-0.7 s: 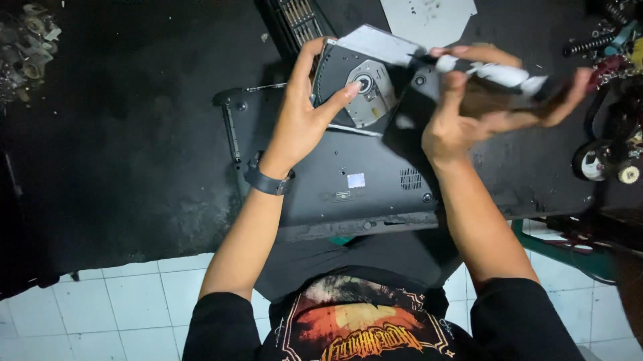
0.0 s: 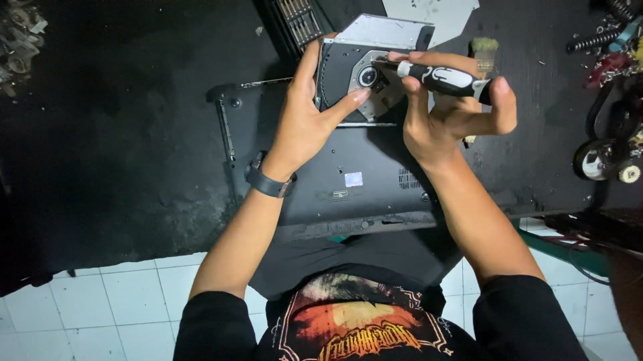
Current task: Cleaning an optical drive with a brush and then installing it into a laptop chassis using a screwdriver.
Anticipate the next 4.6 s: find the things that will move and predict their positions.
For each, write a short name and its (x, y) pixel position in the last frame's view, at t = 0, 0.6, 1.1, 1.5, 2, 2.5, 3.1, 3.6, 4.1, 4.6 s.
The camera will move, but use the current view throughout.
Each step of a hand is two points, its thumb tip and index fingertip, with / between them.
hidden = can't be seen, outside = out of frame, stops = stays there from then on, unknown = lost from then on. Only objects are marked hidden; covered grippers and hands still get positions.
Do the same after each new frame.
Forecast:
left hand: (366, 87)/(347, 36) (369, 95)/(348, 41) (372, 97)/(350, 48) stops
right hand: (415, 69)/(487, 86) (413, 76)/(477, 93) (402, 76)/(478, 97) (402, 86)/(479, 92) (407, 78)/(473, 91) (407, 74)/(486, 81) (406, 72)/(489, 82) (405, 71)/(499, 77) (407, 67)/(501, 74) (405, 72)/(496, 79)

